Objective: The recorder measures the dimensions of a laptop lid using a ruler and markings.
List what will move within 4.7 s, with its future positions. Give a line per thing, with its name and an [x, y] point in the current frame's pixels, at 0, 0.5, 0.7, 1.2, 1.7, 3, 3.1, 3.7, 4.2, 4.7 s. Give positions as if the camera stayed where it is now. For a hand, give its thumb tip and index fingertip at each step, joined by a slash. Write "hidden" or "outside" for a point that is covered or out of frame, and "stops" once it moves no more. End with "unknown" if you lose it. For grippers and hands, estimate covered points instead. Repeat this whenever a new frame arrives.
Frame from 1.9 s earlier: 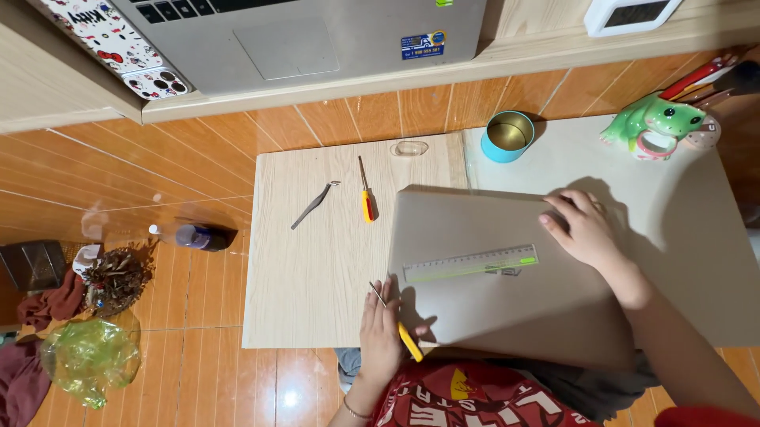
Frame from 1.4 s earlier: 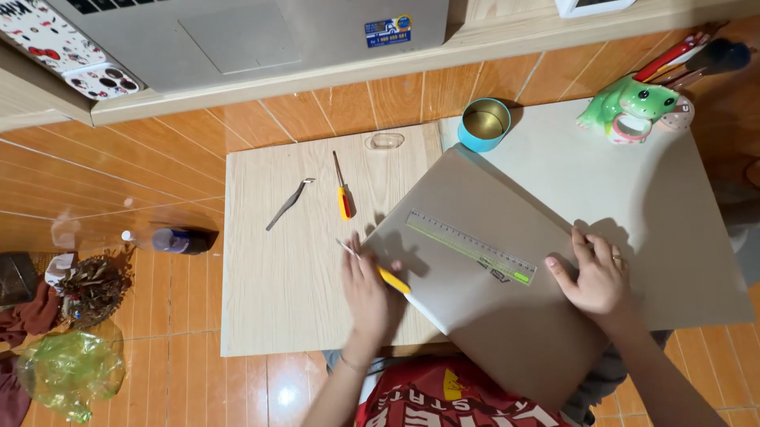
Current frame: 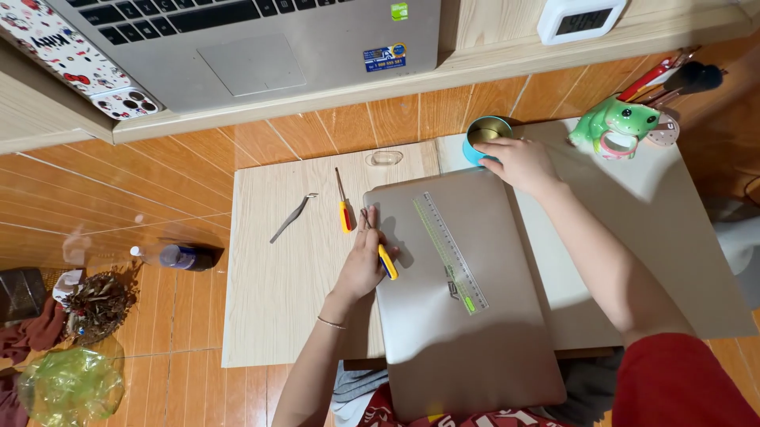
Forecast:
clear ruler with green stripe: [451, 253] [451, 253] [451, 253] [422, 202] [410, 177] [407, 165] [409, 165] [417, 163] [418, 163] [414, 171]
yellow and dark blue screwdriver: [381, 249] [355, 260] [361, 260] [367, 250] [367, 250] [367, 250] [367, 250] [367, 250] [367, 250] [369, 241]
round teal tin: [487, 140] [523, 138] stops
left hand: [396, 251]/[381, 243] [361, 262]/[355, 250] [357, 262]/[362, 242] [437, 257]/[418, 219] [431, 239]/[403, 210] [432, 234]/[396, 205] [432, 234]/[396, 205] [433, 234]/[398, 204] [425, 229]/[397, 204] [377, 257]/[365, 234]
right hand: [483, 162]/[480, 148] [530, 158]/[531, 144] [461, 252]/[464, 232] [461, 233]/[441, 218] [429, 227]/[434, 198] stops

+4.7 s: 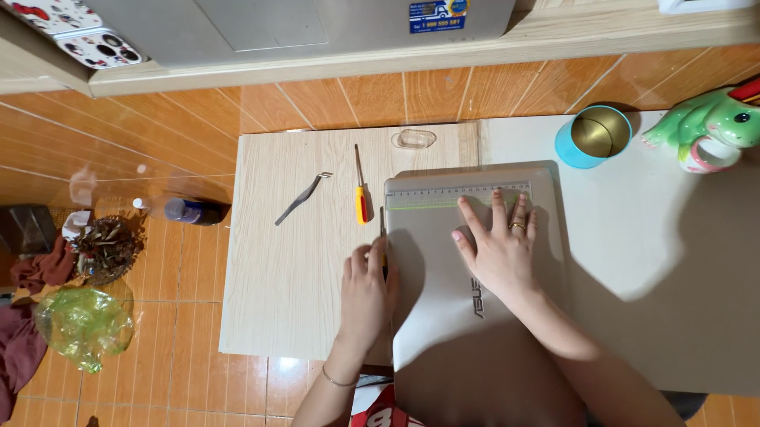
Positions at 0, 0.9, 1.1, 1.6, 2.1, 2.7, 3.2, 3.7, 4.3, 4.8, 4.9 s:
clear ruler with green stripe: [458, 196] [458, 199] [458, 197] [456, 199] [457, 197] [483, 206] [543, 209] [581, 190] [598, 188] stops
yellow and dark blue screwdriver: [384, 249] [341, 281] [346, 255] [516, 149] [527, 158] [546, 153] [549, 155] stops
left hand: [391, 267]/[380, 239] [359, 317]/[349, 292] [333, 259]/[333, 253] [524, 146]/[513, 143] [536, 159]/[524, 152] [548, 164]/[539, 143] [553, 166]/[542, 148] stops
right hand: [457, 235]/[461, 201] [455, 236]/[461, 200] [454, 236]/[460, 202] [455, 239]/[463, 206] [454, 238]/[463, 207] [481, 252]/[493, 210] [564, 230]/[540, 205] [592, 217]/[566, 194] [614, 212]/[585, 190] stops

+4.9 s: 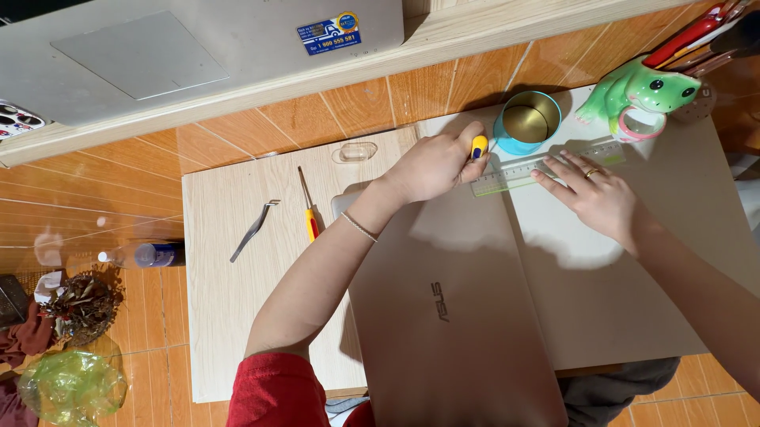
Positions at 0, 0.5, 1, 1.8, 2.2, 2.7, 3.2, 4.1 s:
clear ruler with green stripe: [547, 168] [548, 168] [552, 166] [546, 170] [549, 168] [550, 171] [537, 247] [415, 343]
yellow and dark blue screwdriver: [482, 151] [481, 151] [483, 151] [484, 151] [481, 151] [484, 153] [392, 260] [290, 248]
left hand: [488, 159]/[477, 142] [489, 160]/[478, 142] [489, 161]/[479, 140] [490, 161]/[480, 140] [488, 162]/[479, 140] [490, 164]/[480, 141] [411, 263]/[400, 245] [300, 272]/[305, 256]
right hand: [569, 188]/[537, 171] [568, 187]/[537, 171] [571, 188]/[541, 171] [568, 190]/[537, 173] [569, 188]/[539, 171] [570, 192]/[541, 174] [545, 252]/[521, 238] [440, 340]/[424, 332]

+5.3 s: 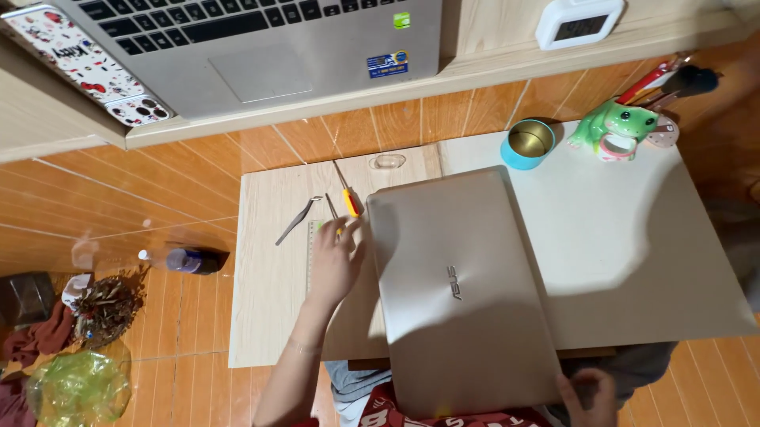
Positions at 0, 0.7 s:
closed silver ASUS laptop: [460, 288] [471, 273]
left hand: [362, 245]/[358, 220] [508, 381]/[512, 338]
right hand: [561, 377]/[577, 371] [582, 369]/[558, 347]

